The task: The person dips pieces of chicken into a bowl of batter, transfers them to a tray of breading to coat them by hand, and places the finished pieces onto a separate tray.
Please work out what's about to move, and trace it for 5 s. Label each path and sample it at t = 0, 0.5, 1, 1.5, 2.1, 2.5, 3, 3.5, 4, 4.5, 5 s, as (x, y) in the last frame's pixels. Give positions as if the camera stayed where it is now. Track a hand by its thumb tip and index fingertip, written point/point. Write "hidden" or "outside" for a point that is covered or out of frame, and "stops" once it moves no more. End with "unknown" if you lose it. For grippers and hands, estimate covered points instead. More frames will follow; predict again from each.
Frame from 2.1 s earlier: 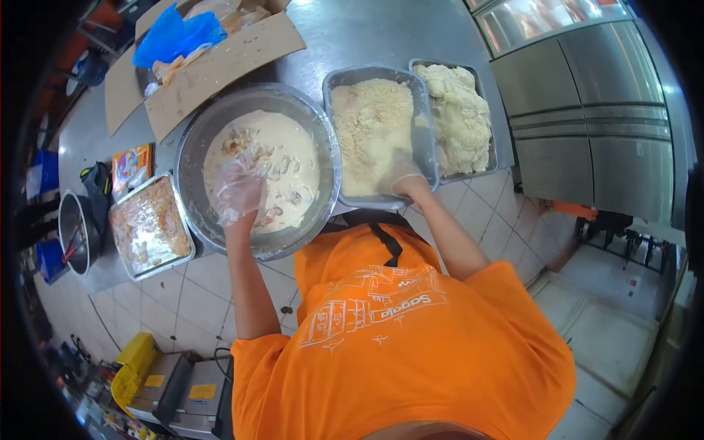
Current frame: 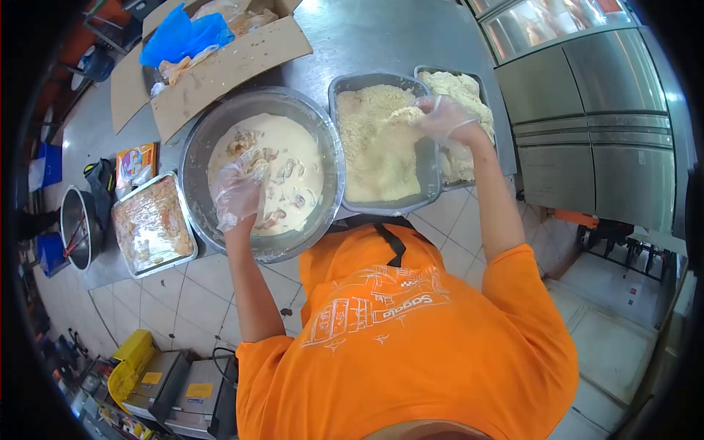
coated chicken piece: (407, 114) (446, 130) (487, 124) (473, 140) (472, 130) (472, 130) hidden hidden hidden hidden hidden
coated chicken piece: hidden hidden hidden hidden hidden hidden hidden hidden (293, 172) (272, 162) (255, 146)
left hand: (261, 172)/(254, 158) (255, 175)/(252, 168) (259, 167)/(253, 157) (250, 184)/(239, 173) (251, 182)/(245, 176) (250, 175)/(247, 172) (282, 169)/(278, 167) (289, 168)/(281, 162) (291, 178)/(283, 172) (269, 173)/(263, 173) (247, 162)/(239, 160)
right hand: (416, 121)/(417, 105) (465, 131)/(462, 122) (500, 122)/(505, 120) (477, 138)/(488, 132) (483, 126)/(496, 113) (466, 154)/(479, 141) (460, 168)/(471, 156) (463, 171)/(475, 160) (456, 161)/(467, 152) (444, 151)/(456, 141) (372, 154)/(382, 116)

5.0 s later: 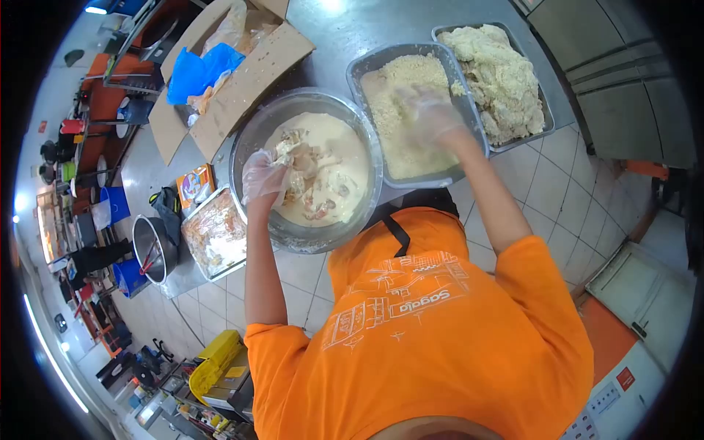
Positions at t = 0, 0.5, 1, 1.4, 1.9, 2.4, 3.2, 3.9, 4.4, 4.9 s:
coated chicken piece: (290, 146) (292, 141) (399, 88) (412, 99) stops
left hand: (285, 162)/(278, 162) (293, 148)/(286, 137) (402, 90)/(397, 83) (397, 127)/(397, 111) (335, 147)/(320, 129) (308, 184)/(299, 173) (294, 191)/(283, 181) (287, 202)/(274, 192) unknown
right hand: (403, 127)/(403, 88) (400, 138)/(389, 112) (452, 95)/(456, 75) (436, 113)/(445, 85) (432, 157)/(439, 141) (416, 141)/(439, 117) (396, 103)/(403, 84) (379, 89)/(385, 68) (386, 117)/(386, 94) (405, 108)/(404, 89)

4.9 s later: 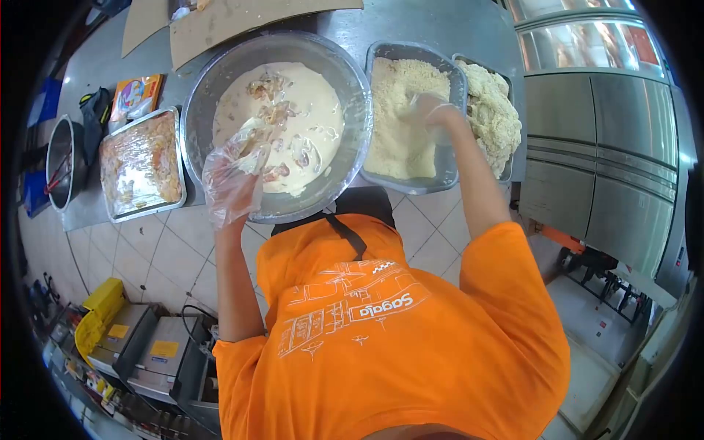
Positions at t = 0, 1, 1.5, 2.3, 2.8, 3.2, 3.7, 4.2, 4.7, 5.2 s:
coated chicken piece: (412, 103) (412, 103) (420, 100) (437, 96) (525, 99) (544, 105) (506, 90) (485, 80) hidden hidden
right hand: (404, 108)/(408, 90) (395, 160)/(414, 146) (422, 95)/(429, 82) (451, 98)/(451, 89) (537, 102)/(535, 99) (557, 103)/(557, 104) (512, 75)/(518, 79) (493, 73)/(496, 75) (514, 79)/(512, 76) (480, 132)/(478, 125)

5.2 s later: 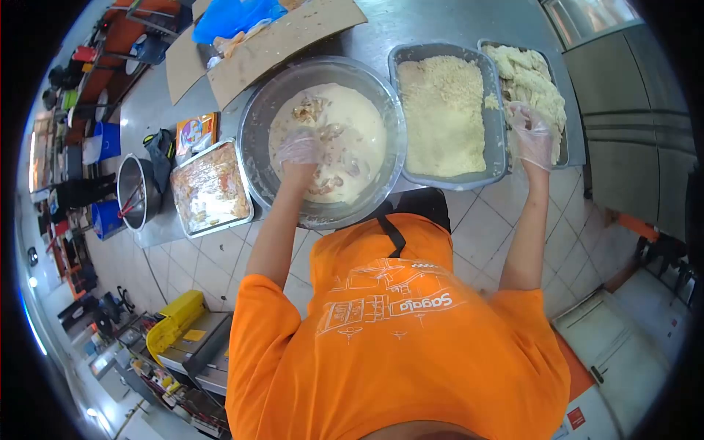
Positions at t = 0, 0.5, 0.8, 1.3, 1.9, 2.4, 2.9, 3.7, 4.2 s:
left hand: (310, 146)/(310, 144) (315, 141)/(313, 142) (298, 141)/(289, 138) (348, 165)/(349, 158) (350, 169)/(339, 165) (329, 153)/(316, 144) (315, 142)/(308, 137) (316, 149)/(305, 151) (326, 147)/(314, 145)
right hand: (514, 115)/(512, 108) (516, 136)/(512, 127) (514, 140)/(511, 134) (511, 143)/(509, 134) (506, 142)/(505, 133) (501, 142)/(500, 132) (498, 133)/(494, 124) (498, 142)/(496, 134) (495, 143)/(492, 137)

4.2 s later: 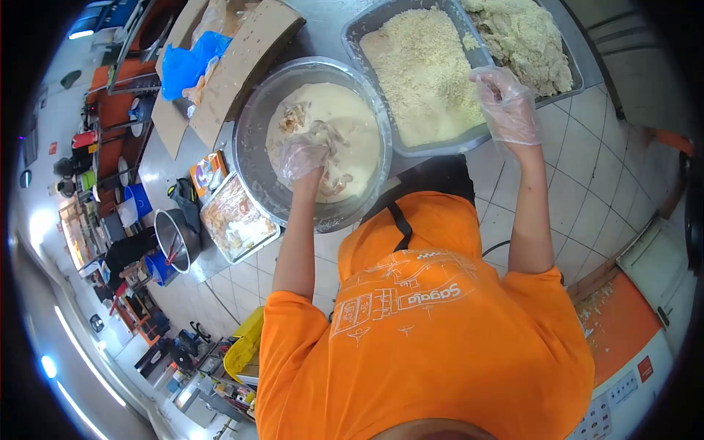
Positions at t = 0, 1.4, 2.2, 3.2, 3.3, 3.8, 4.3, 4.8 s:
coated chicken piece: (320, 137) (364, 87) (417, 80) hidden hidden hidden hidden hidden
left hand: (320, 147)/(309, 150) (367, 103)/(362, 79) (349, 108)/(334, 89) (291, 174)/(278, 163) (292, 174)/(276, 165) (287, 182)/(273, 175) (286, 185)/(278, 176) (270, 185)/(261, 178)
right hand: (479, 88)/(475, 81) (440, 68)/(433, 51) (447, 118)/(449, 70) (416, 94)/(429, 79) (404, 80)/(415, 62) (375, 56)/(375, 23) (381, 61)/(380, 26) (415, 89)/(418, 66)

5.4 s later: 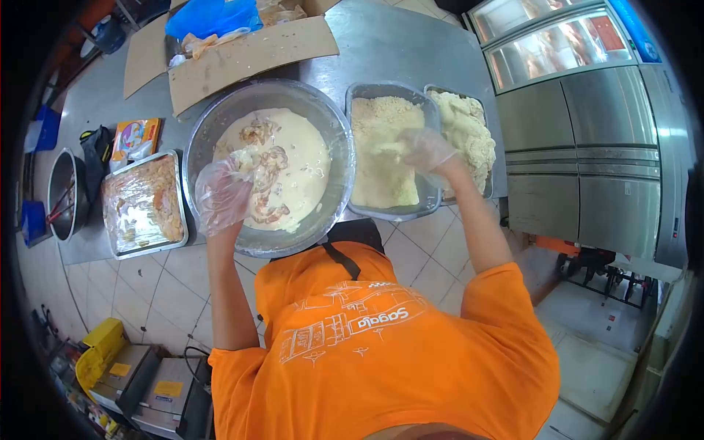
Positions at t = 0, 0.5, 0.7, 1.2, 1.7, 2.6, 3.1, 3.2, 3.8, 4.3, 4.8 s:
coated chicken piece: (391, 148) hidden hidden hidden hidden (412, 138) (486, 124) (493, 114) (465, 106) (456, 104) hidden
left hand: (249, 180)/(239, 168) (240, 187)/(232, 175) (244, 194)/(232, 179) (244, 194)/(233, 177) (236, 192)/(227, 179) (239, 189)/(230, 173) (242, 187)/(231, 168) (242, 185)/(231, 168) (247, 190)/(241, 175) (234, 189)/(224, 175) (251, 166)/(251, 161)
right hand: (404, 160)/(401, 143) (376, 173)/(380, 164) (359, 194)/(362, 177) (399, 144)/(407, 122) (398, 158)/(397, 143) (420, 152)/(427, 142) (490, 126)/(489, 120) (505, 119)/(506, 117) (480, 104)/(480, 109) (474, 93)/(476, 93) (456, 131)/(458, 125)

